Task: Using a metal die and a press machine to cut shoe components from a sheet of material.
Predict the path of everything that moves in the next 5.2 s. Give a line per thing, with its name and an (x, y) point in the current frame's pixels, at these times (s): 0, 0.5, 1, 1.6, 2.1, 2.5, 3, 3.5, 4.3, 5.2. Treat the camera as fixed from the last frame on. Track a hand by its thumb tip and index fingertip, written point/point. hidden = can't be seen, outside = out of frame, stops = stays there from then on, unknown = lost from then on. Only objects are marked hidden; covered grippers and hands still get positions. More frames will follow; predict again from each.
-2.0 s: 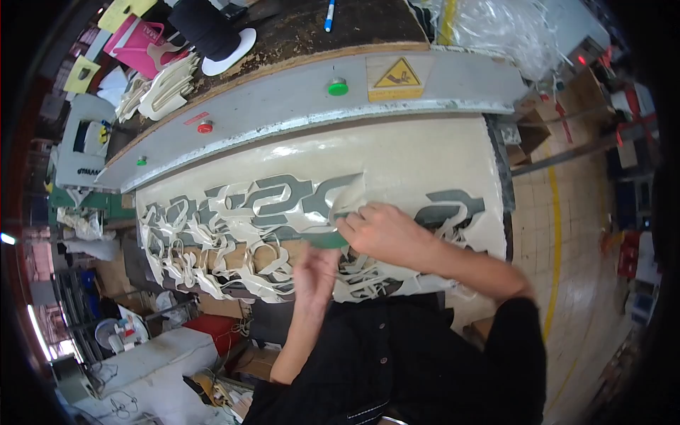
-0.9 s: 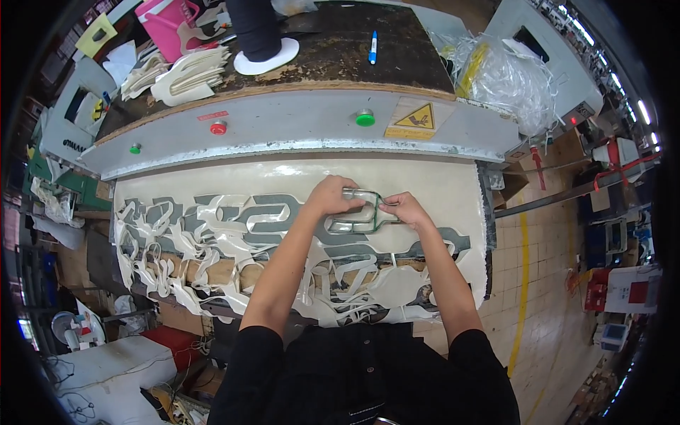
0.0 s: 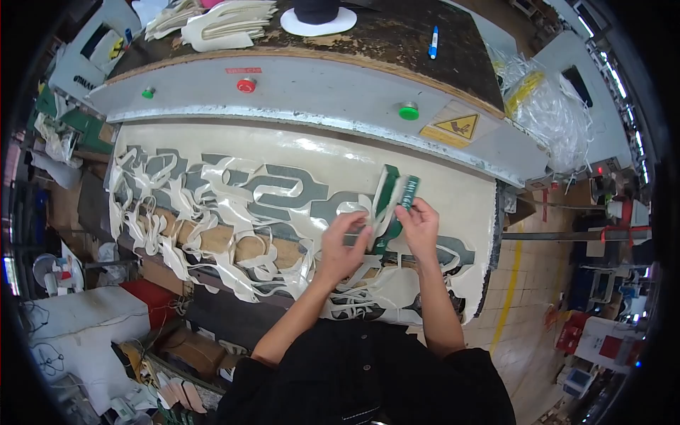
green metal cutting die: (394, 205) (388, 229) (411, 215) (395, 193) (394, 183) (391, 182) (388, 179) (391, 178) (391, 176) (444, 153)
cream forked shoe component: (378, 199) (378, 215) (262, 194) (262, 186) stops
left hand: (367, 227)/(362, 213) (383, 239)/(378, 232) (232, 190)/(222, 191) (366, 220)/(361, 202) (347, 218)/(341, 206) (346, 218)/(342, 207) (345, 215)/(342, 204) (344, 218)/(342, 206) (343, 216)/(340, 204) (347, 212)/(342, 197)
right hand: (390, 211)/(391, 202) (390, 236)/(385, 227) (397, 228)/(397, 218) (393, 223)/(417, 200) (398, 216)/(402, 208) (406, 215)/(403, 210) (406, 213)/(403, 209) (406, 215)/(403, 211) (405, 213)/(401, 210) (410, 218)/(413, 211)

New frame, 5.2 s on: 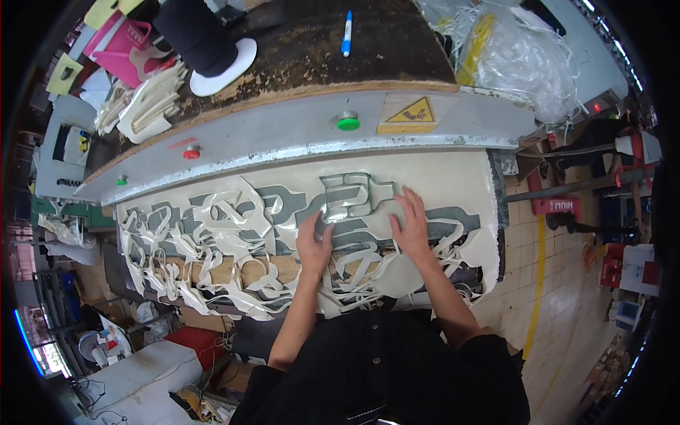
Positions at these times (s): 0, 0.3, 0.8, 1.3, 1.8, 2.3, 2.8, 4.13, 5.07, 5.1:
green metal cutting die: (354, 195) (354, 195) (354, 195) (354, 195) (354, 195) (350, 187) (271, 257) (228, 312) (440, 188) (439, 186)
large cream material sheet: (303, 225) (306, 197) (343, 156) (297, 161) (308, 181) (306, 227) stops
gray-green sliding cutting board: (297, 240) (307, 209) (348, 166) (299, 173) (309, 193) (312, 240) stops
cream forked shoe component: hidden hidden hidden hidden hidden (350, 185) (284, 257) (284, 218) (278, 213) (278, 213)
left hand: (328, 221)/(318, 209) (347, 171)/(337, 163) (328, 179)/(317, 188) (370, 244)/(348, 228) (360, 228)/(341, 239) (389, 194)/(388, 174) (278, 269)/(260, 253) (206, 317)/(206, 304) (410, 179)/(405, 183) (410, 181)/(403, 181)
right hand: (393, 211)/(393, 203) (379, 273)/(380, 259) (359, 227)/(362, 213) (381, 238)/(385, 221) (378, 261)/(383, 249) (407, 191)/(408, 185) (349, 242)/(351, 231) (289, 201)/(284, 202) (486, 194)/(492, 176) (481, 195)/(488, 176)

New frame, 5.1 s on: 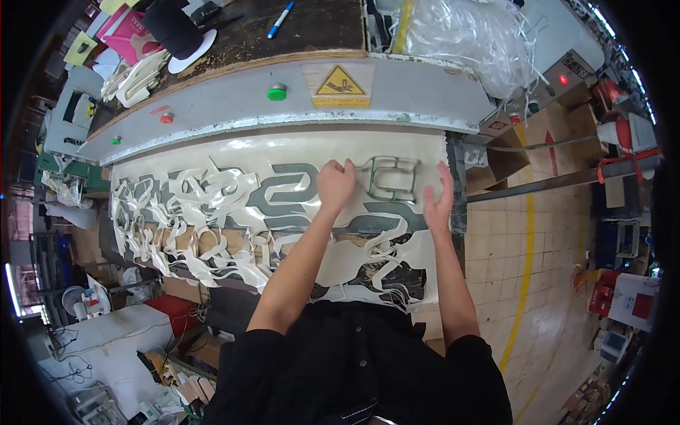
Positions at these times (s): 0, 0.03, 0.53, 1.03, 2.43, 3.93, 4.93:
large cream material sheet: (271, 210) (271, 210) (271, 210) (271, 210) (271, 210) (270, 170) (287, 211)
gray-green sliding cutting board: (278, 223) (278, 223) (278, 223) (278, 223) (278, 223) (274, 182) (286, 227)
left hand: (347, 165)/(344, 169) (348, 166)/(342, 167) (354, 201)/(340, 180) (349, 200)/(334, 181) (350, 203)/(332, 181) (348, 234)/(338, 216) (400, 203)/(398, 188)
right hand: (429, 185)/(440, 167) (422, 186)/(434, 167) (392, 200)/(396, 186) (398, 202)/(402, 179) (398, 201)/(395, 186) (384, 235)/(403, 220) (417, 181)/(416, 178)

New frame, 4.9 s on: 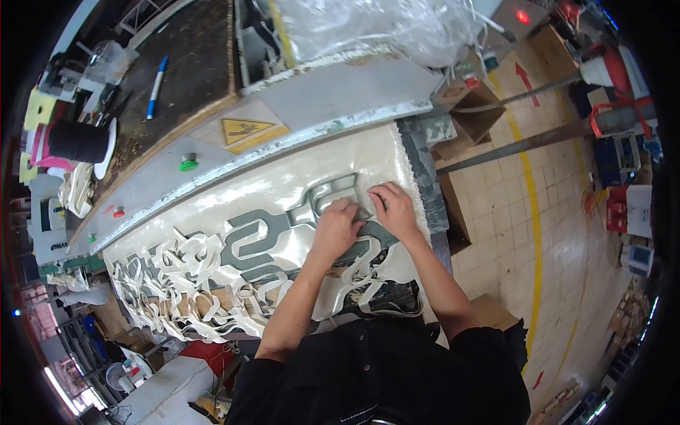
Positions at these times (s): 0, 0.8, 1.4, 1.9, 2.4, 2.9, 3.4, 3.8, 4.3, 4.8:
green metal cutting die: (329, 199) (317, 170) (344, 199) (350, 187) (351, 189) (351, 188) (351, 186) (350, 185) hidden hidden
large cream material sheet: (276, 239) (276, 239) (276, 239) (276, 239) (276, 239) (276, 239) (276, 239) (276, 239) (254, 211) (241, 212)
gray-green sliding cutting board: (278, 255) (278, 255) (278, 255) (278, 255) (278, 255) (278, 255) (278, 255) (278, 255) (259, 220) (245, 221)
left hand: (362, 225)/(356, 209) (325, 169)/(320, 163) (317, 183)/(322, 182) (335, 219)/(318, 198) (330, 223)/(322, 211) (329, 224)/(322, 214) (329, 221)/(323, 212) (320, 224)/(313, 215) (191, 178)/(185, 186) (303, 277)/(292, 270)
right hand: (374, 194)/(373, 191) (374, 195)/(373, 190) (376, 217)/(385, 195) (381, 190)/(385, 164) (388, 188)/(387, 165) (391, 187)/(388, 163) (392, 185)/(389, 161) (389, 203)/(390, 180) (359, 278)/(358, 263) (362, 276)/(362, 257)

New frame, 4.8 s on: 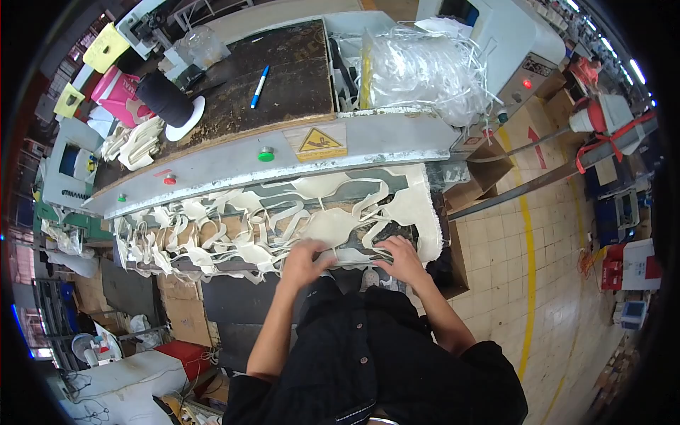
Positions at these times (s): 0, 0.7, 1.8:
large cream material sheet: (276, 207) (283, 210) (333, 217)
gray-green sliding cutting board: (278, 215) (285, 219) (336, 228)
left hand: (330, 253)/(321, 247) (333, 265)/(326, 250) (405, 197)/(404, 181)
right hand: (377, 263)/(379, 247) (376, 261)/(384, 245) (418, 200)/(419, 194)

